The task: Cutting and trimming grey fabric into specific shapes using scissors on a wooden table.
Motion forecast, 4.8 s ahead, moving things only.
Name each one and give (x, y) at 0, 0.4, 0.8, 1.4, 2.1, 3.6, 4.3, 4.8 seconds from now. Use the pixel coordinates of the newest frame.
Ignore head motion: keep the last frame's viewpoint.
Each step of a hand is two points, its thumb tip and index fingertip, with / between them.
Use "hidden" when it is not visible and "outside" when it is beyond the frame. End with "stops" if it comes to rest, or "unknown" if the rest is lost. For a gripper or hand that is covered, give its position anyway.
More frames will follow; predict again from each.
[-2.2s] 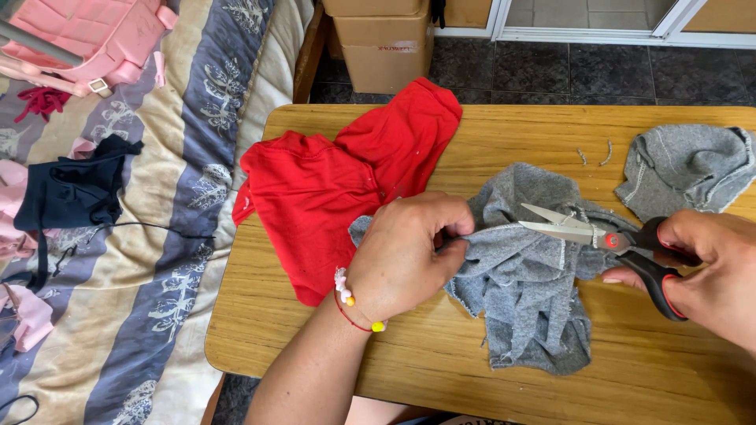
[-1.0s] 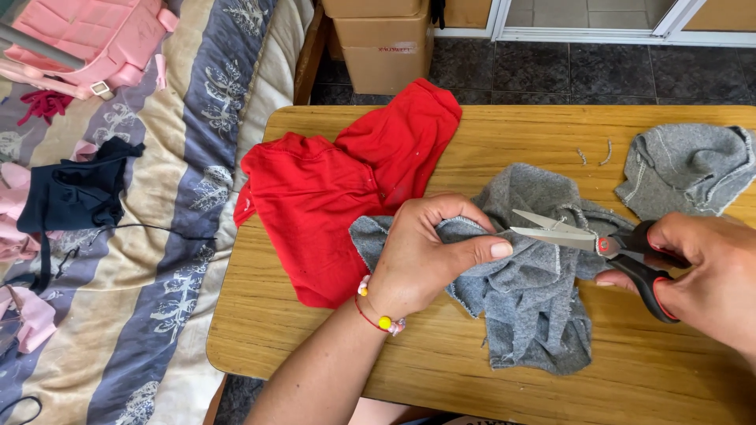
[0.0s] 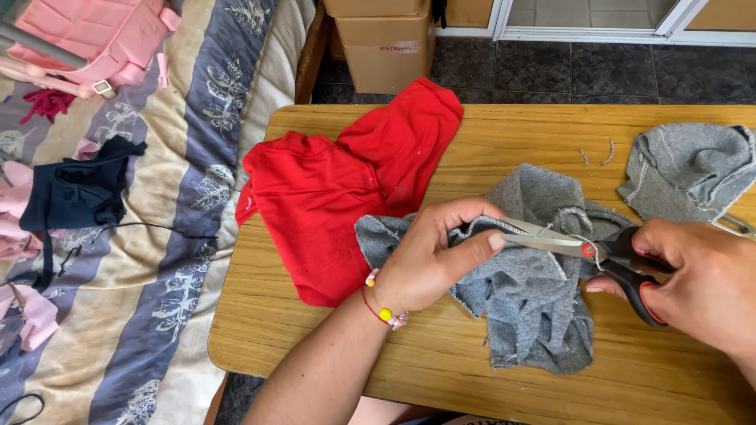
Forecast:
scissors with black and red handles: (588, 250) (581, 254) (576, 256) (572, 257) (569, 257) (577, 257) (580, 257) (574, 258)
left hand: (507, 234)/(508, 239) (516, 250)/(513, 233) (516, 248)/(519, 237) (513, 255)/(514, 236) (512, 260)/(516, 248) (512, 255)/(516, 239) (510, 249)/(510, 235) (511, 260)/(515, 245)
right hand: (592, 284)/(644, 263) (585, 291)/(638, 269) (585, 313)/(617, 260) (583, 308)/(633, 278) (577, 310)/(620, 270) (583, 307)/(632, 278) (584, 300)/(652, 282) (581, 305)/(640, 279)

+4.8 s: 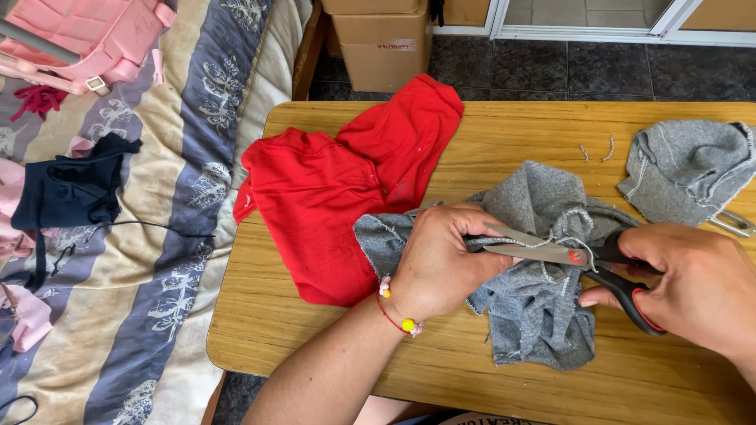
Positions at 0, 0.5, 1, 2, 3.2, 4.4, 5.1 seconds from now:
scissors with black and red handles: (575, 256) (584, 254) (578, 255) (609, 239) (621, 236) (624, 231) (615, 242)
left hand: (514, 257)/(518, 242) (516, 254)/(515, 236) (524, 258)/(521, 244) (489, 243)/(501, 208) (456, 207)/(455, 209) (469, 204)/(464, 160) (490, 218)/(484, 215)
right hand: (583, 303)/(641, 277) (586, 299)/(653, 279) (583, 298)/(644, 284) (605, 291)/(671, 281) (609, 292)/(650, 280) (616, 272)/(687, 264) (609, 279)/(682, 272)

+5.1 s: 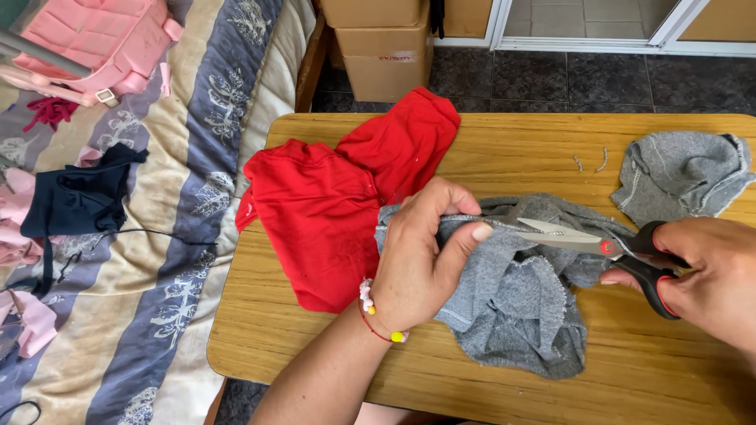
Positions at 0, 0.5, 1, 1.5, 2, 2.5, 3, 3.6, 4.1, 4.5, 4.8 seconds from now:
scissors with black and red handles: (606, 247) (595, 252) (585, 254) (581, 252) (575, 255) (579, 254) (575, 257) (569, 265) (575, 260) (572, 262) (567, 268)
left hand: (479, 222)/(474, 219) (501, 247)/(497, 229) (503, 236)/(506, 235) (503, 240)/(496, 234) (498, 244)/(483, 236) (508, 250)/(506, 236) (505, 250)/(505, 235) (509, 261)/(512, 246) (507, 253)/(500, 234) (507, 259)/(508, 240) (510, 264)/(510, 251)
right hand: (601, 283)/(672, 275) (593, 281)/(654, 274) (587, 284)/(646, 272) (582, 293)/(654, 280) (579, 295)/(649, 282) (578, 291)/(655, 283) (578, 297)/(631, 277) (579, 318)/(613, 286) (582, 306)/(644, 287) (579, 309)/(633, 284) (578, 316)/(623, 286)

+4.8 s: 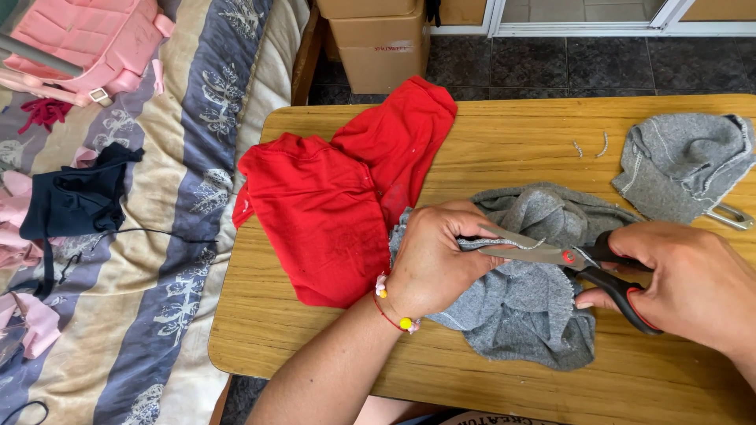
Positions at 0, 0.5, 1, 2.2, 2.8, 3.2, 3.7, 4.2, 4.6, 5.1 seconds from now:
scissors with black and red handles: (568, 257) (576, 250) (566, 255) (570, 255) (573, 252) (658, 176) (587, 172) (610, 174) (617, 173) (604, 180)
left hand: (509, 255)/(509, 242) (505, 247)/(497, 232) (509, 253)/(508, 239) (516, 256)/(510, 245) (512, 258)/(506, 244) (523, 257)/(501, 249) (513, 251)/(504, 240) (460, 240)/(469, 237) (464, 221)/(469, 225) (496, 219)/(492, 229)
right hand: (580, 306)/(626, 274) (583, 293)/(649, 275) (579, 309)/(612, 272) (577, 302)/(627, 274) (579, 290)/(651, 280) (586, 277)/(578, 240) (527, 249)/(530, 226) (535, 243)/(539, 225) (537, 241)/(542, 219) (534, 240)/(537, 219)

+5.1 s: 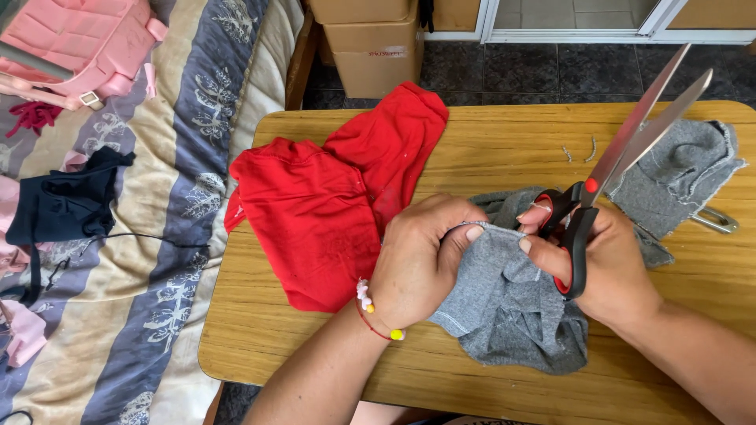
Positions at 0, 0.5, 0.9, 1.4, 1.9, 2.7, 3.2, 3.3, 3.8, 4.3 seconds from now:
scissors with black and red handles: (591, 185) (572, 191) (578, 197) (579, 202) (562, 208) (546, 253) (552, 253) (556, 254) (552, 255) (546, 257)
left hand: (483, 223)/(480, 234) (503, 236)/(501, 237) (520, 255)/(501, 240) (506, 244)/(505, 245) (496, 242)/(501, 238) (498, 251)/(496, 239) (494, 245)/(492, 236) (494, 249)/(492, 237) (500, 256)/(498, 245) (496, 258)/(498, 248)
right hand: (523, 244)/(526, 223) (511, 251)/(517, 227) (513, 254)/(519, 228) (511, 255)/(517, 232) (553, 281)/(566, 238) (562, 305)/(615, 282) (564, 300)/(619, 283) (566, 301)/(616, 281) (566, 295)/(622, 277) (568, 300)/(605, 277)

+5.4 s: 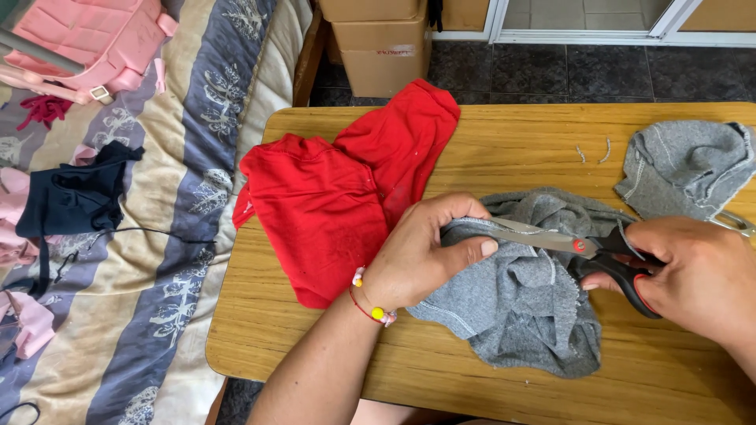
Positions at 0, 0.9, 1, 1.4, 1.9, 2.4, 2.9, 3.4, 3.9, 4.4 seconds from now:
scissors with black and red handles: (579, 246) (568, 250) (567, 252) (567, 253) (564, 256) (567, 254) (564, 257) (583, 239) (611, 225) (618, 222)
large grey fabric garment: (519, 280) (523, 280) (524, 281) (523, 279) (523, 281) (523, 280) (522, 280) (516, 278) (521, 273) (513, 251)
left hand: (496, 241)/(487, 234) (504, 245)/(506, 230) (504, 244)/(508, 232) (504, 242)/(504, 235) (510, 253)/(512, 237) (517, 254)/(514, 243) (519, 262)/(516, 250) (479, 237)/(481, 225) (464, 254)/(440, 228) (399, 202)/(427, 173)
right hand: (581, 281)/(660, 274) (581, 293)/(628, 275) (582, 296)/(623, 276) (579, 297)/(625, 281) (578, 301)/(620, 280) (579, 294)/(640, 281) (575, 292)/(640, 275) (590, 284)/(628, 272) (602, 279)/(628, 267) (606, 271)/(648, 272)

